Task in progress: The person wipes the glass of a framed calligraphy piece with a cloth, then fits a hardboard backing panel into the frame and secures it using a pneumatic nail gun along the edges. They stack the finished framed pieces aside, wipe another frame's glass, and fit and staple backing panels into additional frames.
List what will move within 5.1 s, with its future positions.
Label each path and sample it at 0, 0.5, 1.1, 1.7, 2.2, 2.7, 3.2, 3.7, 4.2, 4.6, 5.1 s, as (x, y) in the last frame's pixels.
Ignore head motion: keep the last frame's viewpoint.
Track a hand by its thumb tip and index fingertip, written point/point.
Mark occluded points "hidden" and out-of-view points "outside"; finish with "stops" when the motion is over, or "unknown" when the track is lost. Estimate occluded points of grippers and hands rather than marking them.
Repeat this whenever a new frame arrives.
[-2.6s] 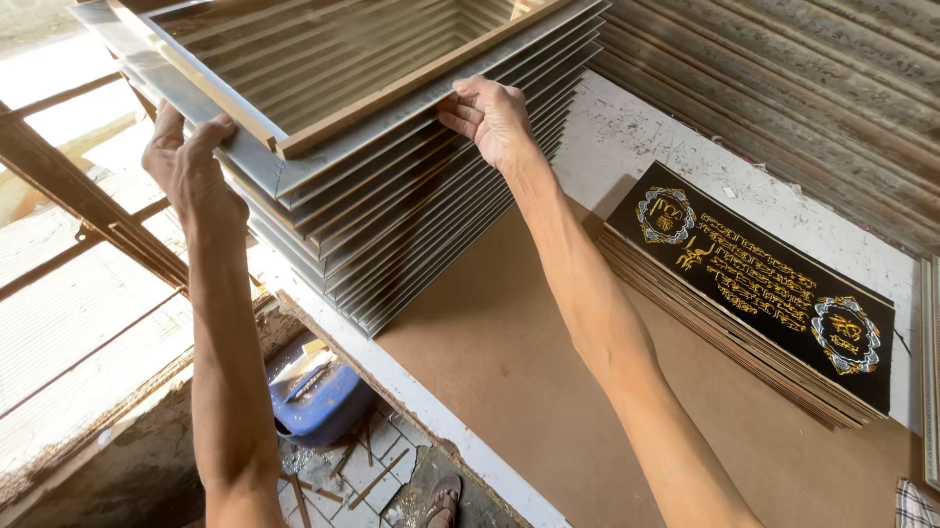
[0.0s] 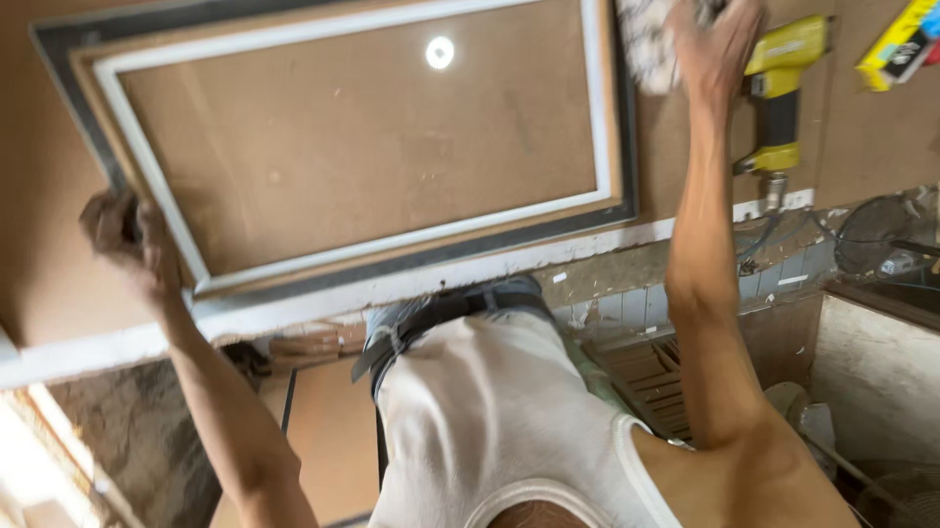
white and gold glazed picture frame with dark back: (360, 144) (343, 128) (344, 134) (343, 138) (342, 130) (360, 130) (360, 130) (373, 138) (358, 144) (375, 143) (342, 120)
plaid cloth: hidden (522, 90) (437, 121) (399, 207) (373, 174) (527, 112) (541, 126) (233, 160) (518, 87) (312, 133) (348, 141)
left hand: (144, 190)/(131, 177) (160, 184)/(155, 177) (174, 200)/(165, 191) (173, 199)/(162, 191) (170, 197)/(161, 194) (247, 205)/(183, 169) (479, 247)/(471, 192) (169, 171)/(132, 129) (194, 188)/(146, 146) (184, 185)/(142, 146) (161, 190)/(142, 143)

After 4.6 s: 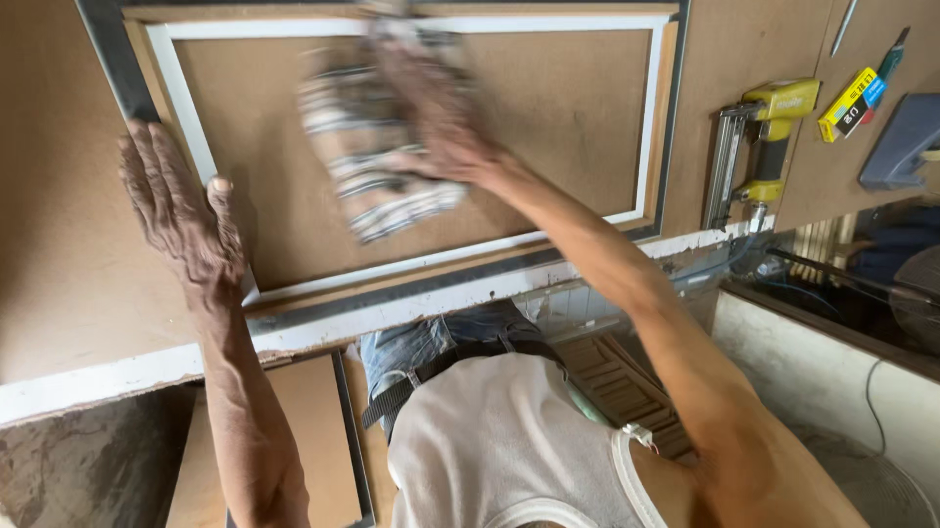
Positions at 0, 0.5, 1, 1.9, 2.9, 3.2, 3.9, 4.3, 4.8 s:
white and gold glazed picture frame with dark back: (433, 147) (428, 125) (443, 137) (385, 147) (432, 137) (430, 135) (440, 117) (454, 154) (420, 134)
plaid cloth: (382, 132) (409, 142) (277, 192) (472, 205) (496, 124) (766, 35) (815, 8) stops
left hand: (220, 177)/(158, 124) (211, 184)/(169, 123) (184, 171)/(136, 118) (139, 220)/(84, 153) (166, 165)/(92, 105) (175, 133)/(95, 95) (12, 67)/(60, 66) outside (161, 169)/(82, 123)
right hand: (380, 168)/(383, 55) (416, 164)/(400, 70) (284, 271)/(245, 193) (443, 215)/(502, 167) (533, 84)/(528, 55) (769, 21)/outside (741, 28)/(715, 26) (831, 147)/(763, 111) (598, 126)/(643, 84)

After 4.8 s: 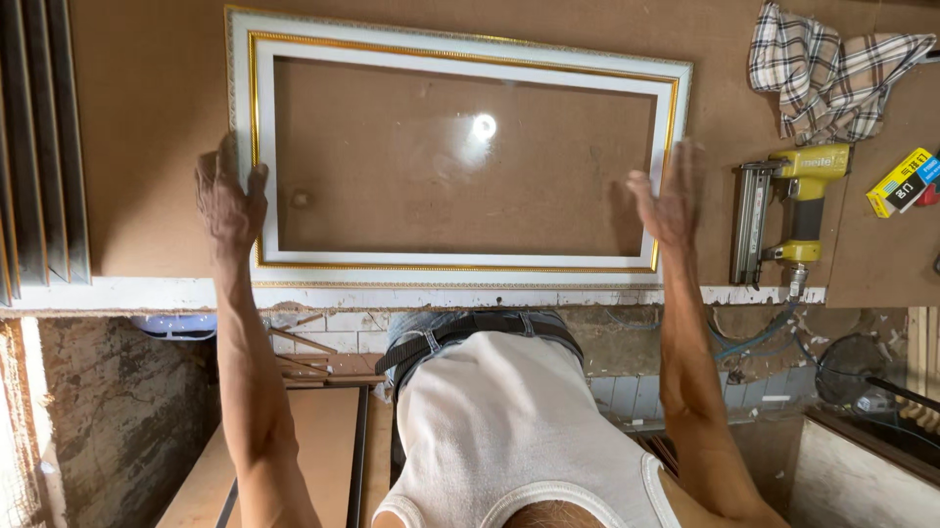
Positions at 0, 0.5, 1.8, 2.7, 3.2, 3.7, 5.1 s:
white and gold glazed picture frame with dark back: (464, 161) (462, 170) (468, 128) (487, 169) (477, 166) stops
hardboard panel with black and gold calligraphy face: hidden hidden hidden hidden outside outside (435, 196)
left hand: (266, 159)/(227, 119) (274, 165)/(229, 126) (217, 68)/(214, 77) (196, 268)/(212, 257) (181, 314)/(202, 303) outside (212, 190)/(213, 150)
right hand: (629, 176)/(676, 145) (347, 209)/(358, 121) (706, 148)/(714, 131) (741, 295)/(714, 261) (538, 364)/(530, 368) (712, 2)/outside (649, 234)/(669, 200)

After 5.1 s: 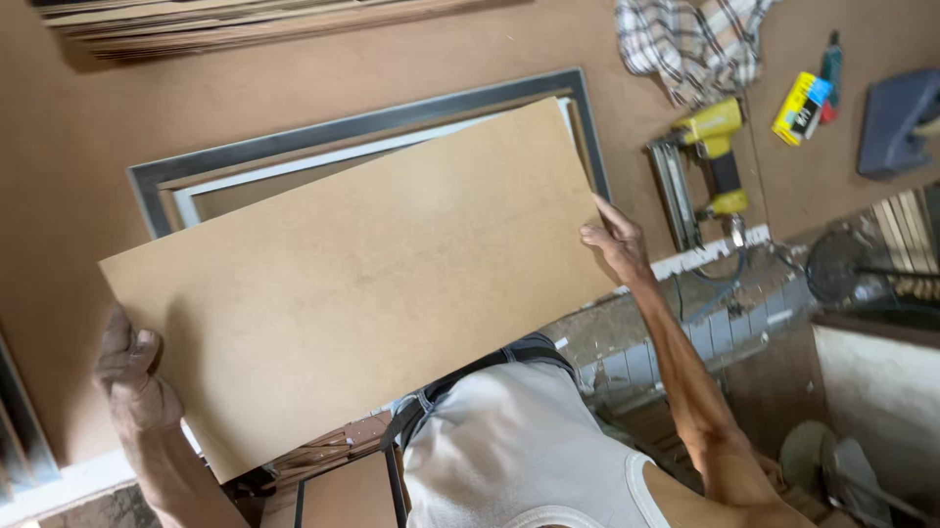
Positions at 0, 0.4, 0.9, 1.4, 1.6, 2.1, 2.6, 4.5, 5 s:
hardboard panel with black and gold calligraphy face: (360, 282) (386, 231) (386, 230) (384, 238) (390, 242) (391, 236) (385, 252) stops
yellow pneumatic nail gun: (702, 164) (702, 164) (702, 164) (702, 164) (702, 164) (702, 164) (702, 164) (672, 247) (663, 251)
left hand: (147, 344)/(138, 304) (193, 264)/(164, 228) (221, 263)/(165, 226) (221, 193)/(185, 166) (224, 187)/(204, 162) (250, 200)/(208, 157) (461, 146)/(420, 112) unknown
right hand: (585, 231)/(593, 193) (577, 225)/(593, 187) (570, 217)/(592, 171) (594, 276)/(606, 223) (595, 284)/(607, 229) (595, 280)/(607, 228) (659, 224)/(691, 186) (676, 309)/(668, 270) (679, 312)/(668, 275)

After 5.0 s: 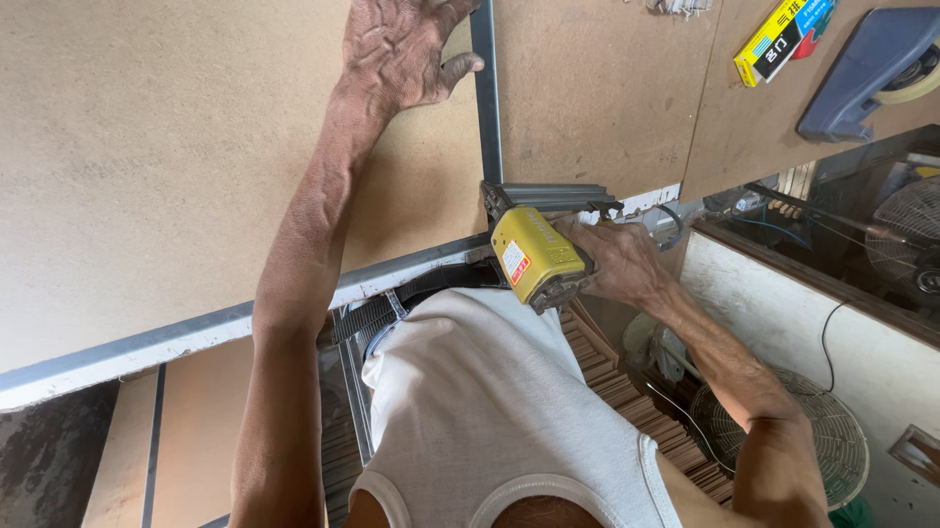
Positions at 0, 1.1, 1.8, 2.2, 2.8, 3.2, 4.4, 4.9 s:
yellow pneumatic nail gun: (543, 245) (529, 97) (506, 70) (422, 10) (248, 16) outside outside outside
left hand: (478, 68)/outside (457, 25)/(478, 15) outside outside (69, 81)/outside outside outside outside
right hand: (561, 272)/(561, 228) (563, 145)/(562, 84) (534, 132)/(539, 89) (489, 54)/(491, 12) (389, 105)/(384, 51) (281, 94)/(267, 33) outside outside

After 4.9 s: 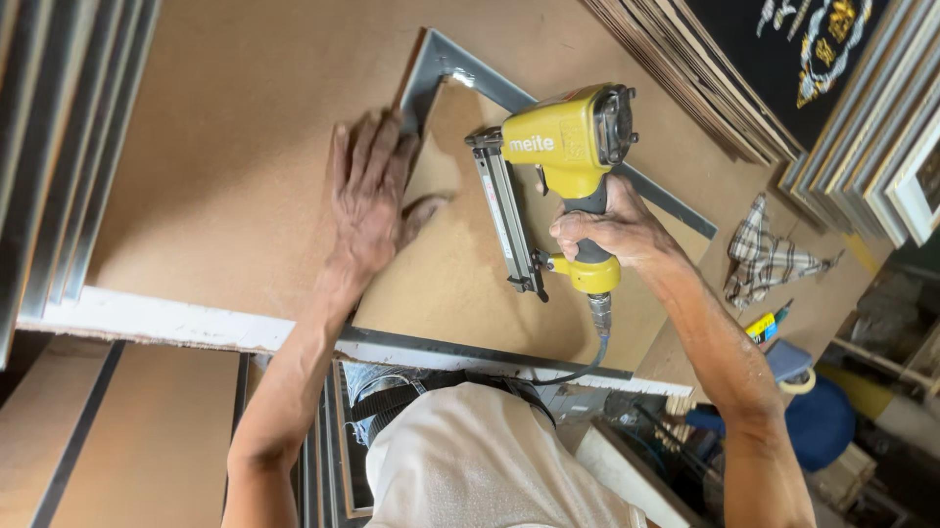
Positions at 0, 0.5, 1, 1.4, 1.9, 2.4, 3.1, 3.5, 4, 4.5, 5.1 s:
yellow pneumatic nail gun: (561, 179) (527, 160) (523, 199) (483, 261) (512, 307) (508, 353) (563, 393) (554, 395) (579, 405) (615, 420) (635, 414)
left hand: (451, 202)/(415, 127) (433, 213)/(414, 160) (418, 248)/(399, 199) (389, 292)/(374, 257) (393, 293)/(379, 255) (399, 310)/(406, 284) (484, 332)/(506, 311) (484, 339)/(502, 315) (488, 346)/(499, 310) (470, 340)/(474, 316) (468, 339)/(471, 320)
right hand: (559, 230)/(547, 188) (534, 216)/(520, 176) (533, 254)/(518, 216) (499, 310)/(487, 278) (519, 352)/(516, 333) (509, 395)/(508, 378) (554, 429)/(555, 421) (548, 431)/(546, 420) (566, 436)/(565, 408) (598, 446)/(598, 420) (626, 437)/(625, 412)

